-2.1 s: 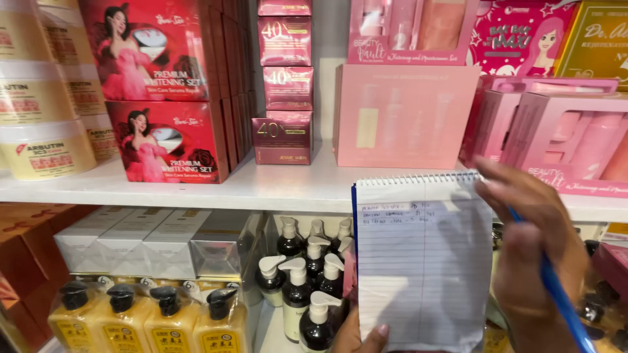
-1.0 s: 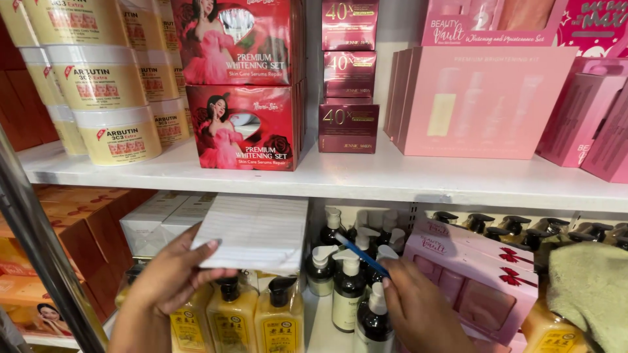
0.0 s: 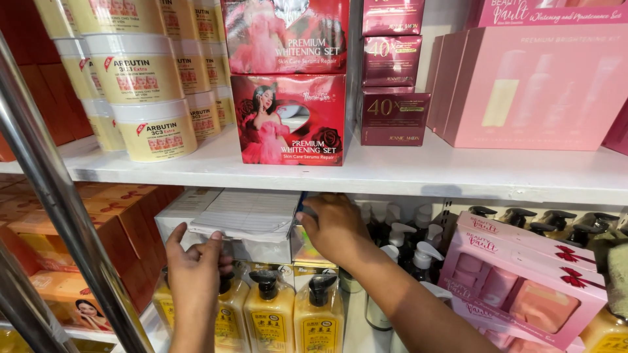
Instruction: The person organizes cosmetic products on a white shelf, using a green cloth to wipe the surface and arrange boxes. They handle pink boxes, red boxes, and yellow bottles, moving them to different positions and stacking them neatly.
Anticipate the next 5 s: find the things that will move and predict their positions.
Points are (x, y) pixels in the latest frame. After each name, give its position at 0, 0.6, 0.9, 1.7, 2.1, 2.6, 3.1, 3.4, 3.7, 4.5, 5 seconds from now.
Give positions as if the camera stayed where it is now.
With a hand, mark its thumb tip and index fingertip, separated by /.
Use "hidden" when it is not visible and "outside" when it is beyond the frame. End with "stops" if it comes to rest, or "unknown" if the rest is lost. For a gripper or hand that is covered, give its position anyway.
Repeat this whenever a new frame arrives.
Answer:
spiral notepad: (245, 215) (259, 217) stops
green cloth: (618, 275) (618, 275) (618, 275) outside outside outside outside outside outside outside outside
left hand: (220, 236)/(185, 227) (345, 291)/(327, 271) (427, 296)/(421, 276) (590, 330)/(583, 311) outside outside outside outside outside outside outside
right hand: (301, 216)/(307, 204) (491, 251)/(493, 239) outside outside outside outside outside outside outside outside outside

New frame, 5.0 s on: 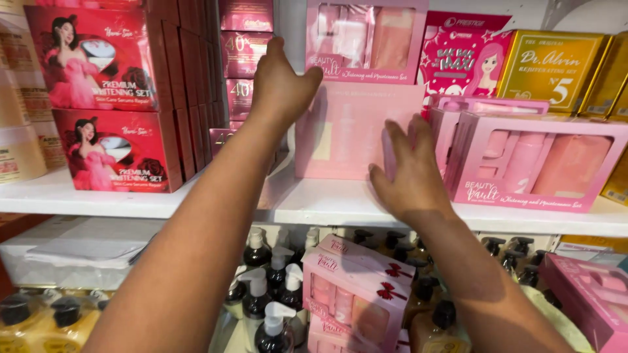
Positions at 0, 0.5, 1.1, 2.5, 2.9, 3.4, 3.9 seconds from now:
pink Beauty Vault window box: (365, 41) (359, 37) (359, 16) outside (617, 285) outside outside
left hand: (316, 73)/(276, 38) (335, 43)/(298, 39) (325, 10)/outside outside/(627, 339) (601, 296)/(593, 284) (625, 329)/(601, 278) (613, 294)/outside
right hand: (374, 167)/(394, 122) (372, 166)/(382, 143) (378, 163)/(381, 148) unknown

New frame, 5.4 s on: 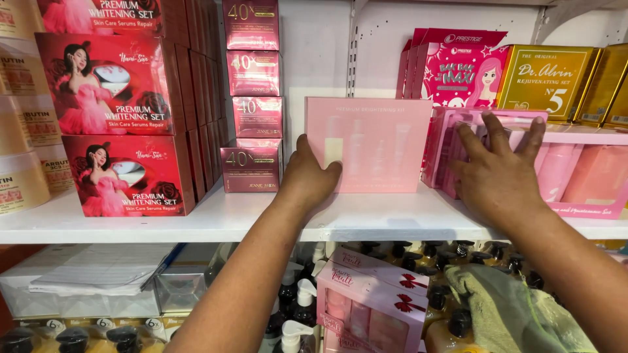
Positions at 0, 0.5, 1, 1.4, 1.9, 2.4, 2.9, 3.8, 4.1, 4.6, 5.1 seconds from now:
pale pink brightening kit box: (367, 145) (368, 146) (367, 148) (371, 148) (390, 155) (403, 162) (477, 128) (412, 160) (396, 161) (384, 153) (383, 157)
pale pink brightening kit box: hidden hidden hidden hidden hidden (315, 122) (338, 145) (321, 151) (318, 159) (316, 148) (314, 136)
pink Beauty Vault window box: (459, 162) (470, 154) (480, 146) (483, 159) stops
left hand: (338, 166)/(303, 136) (338, 168)/(299, 135) (336, 171)/(294, 139) (337, 172)/(294, 151) (337, 143)/(312, 161) (319, 140)/(315, 156) (325, 134)/(304, 131) (332, 109)/(316, 136) (324, 104)/(331, 126) (315, 95)/(345, 121) (362, 177)/(316, 137)
right hand: (454, 184)/(451, 168) (437, 182)/(442, 171) (439, 176)/(449, 151) (408, 185)/(421, 143) (413, 188)/(447, 163) (432, 175)/(438, 154) (473, 170)/(532, 148) (440, 169)/(471, 156) (428, 172)/(452, 155) (410, 183)/(405, 162) (409, 186)/(406, 164)

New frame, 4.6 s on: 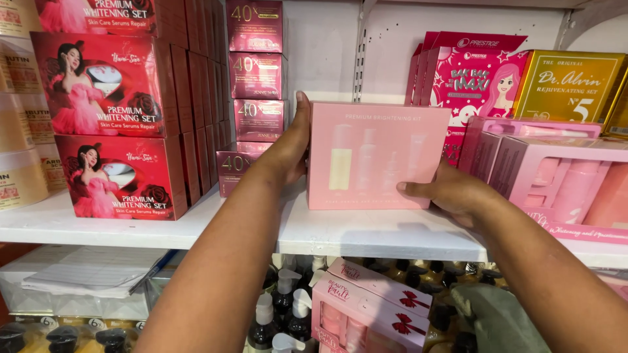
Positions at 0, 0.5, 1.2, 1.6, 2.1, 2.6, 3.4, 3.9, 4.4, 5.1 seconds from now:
pale pink brightening kit box: (376, 157) (373, 162) (315, 275) (275, 352) outside outside outside (267, 340) (386, 286) (395, 269)
pale pink brightening kit box: (303, 149) (299, 136) (286, 195) (259, 284) (203, 289) (204, 294) (246, 291) (317, 305) (385, 319) (395, 289)
pink Beauty Vault boxes with red bows: (371, 309) (371, 309) (371, 309) (389, 331) (392, 310) (380, 324) (389, 329) (390, 331) (384, 344) (384, 344)
left hand: (301, 94)/(336, 123) (343, 181)/(304, 138) outside/(248, 297) outside/(207, 341) outside outside outside/(204, 347) (211, 341)/(218, 325) (328, 244)/(347, 256) (351, 244)/(347, 231)
right hand: (400, 189)/(397, 167) (397, 192)/(397, 169) (444, 318)/(469, 254) outside/(433, 295) (418, 317)/(446, 281) (406, 306)/(397, 305) (404, 317)/(406, 287) outside/(382, 322) (439, 286)/(447, 262) (433, 265)/(451, 241)

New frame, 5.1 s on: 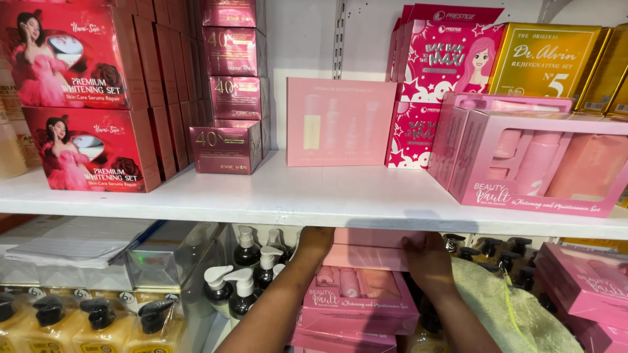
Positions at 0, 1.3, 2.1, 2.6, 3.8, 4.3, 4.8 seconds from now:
pale pink brightening kit box: (371, 245) (305, 247) (328, 263) (331, 262) (258, 240) stops
pale pink brightening kit box: (371, 263) (305, 267) (322, 295) (324, 294) (260, 258) stops
left hand: (332, 223)/(329, 211) (267, 261)/(253, 223) (254, 288)/(258, 236) (234, 259)/(234, 259) (225, 223)/(211, 213) (223, 229)/(206, 218) (232, 231)/(209, 215)
right hand: (404, 240)/(422, 217) (333, 257)/(357, 228) (352, 289)/(380, 260) (356, 289)/(384, 261) (294, 252)/(311, 223) (285, 258)/(301, 223) (285, 259)/(292, 222)

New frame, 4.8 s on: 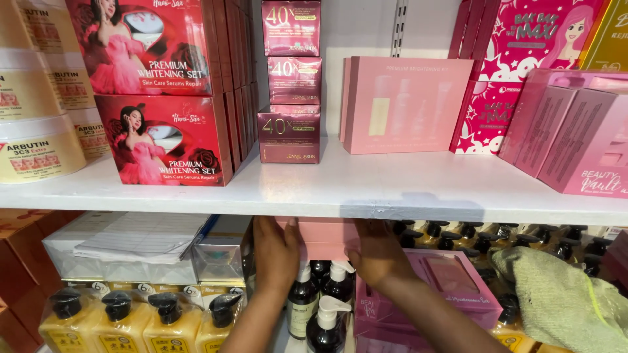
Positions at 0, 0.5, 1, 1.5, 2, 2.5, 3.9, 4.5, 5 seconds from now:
pale pink brightening kit box: (407, 106) (407, 106) (400, 99) (398, 96) (398, 101) (410, 121) (374, 259) (320, 216) (330, 216)
left hand: (293, 221)/(266, 204) (388, 192)/(380, 168) (380, 106)/(354, 93) (370, 97)/(343, 87) (368, 111)/(338, 82) (370, 139)/(338, 101) (278, 246)/(298, 239) (274, 207)/(260, 200) (281, 199)/(275, 191)
right hand: (348, 250)/(354, 211) (472, 179)/(483, 168) (480, 146)/(503, 103) (480, 142)/(498, 108) (481, 144)/(495, 118) (471, 155)/(510, 104) (461, 247)/(431, 248) (407, 202)/(387, 198) (361, 204)/(367, 189)

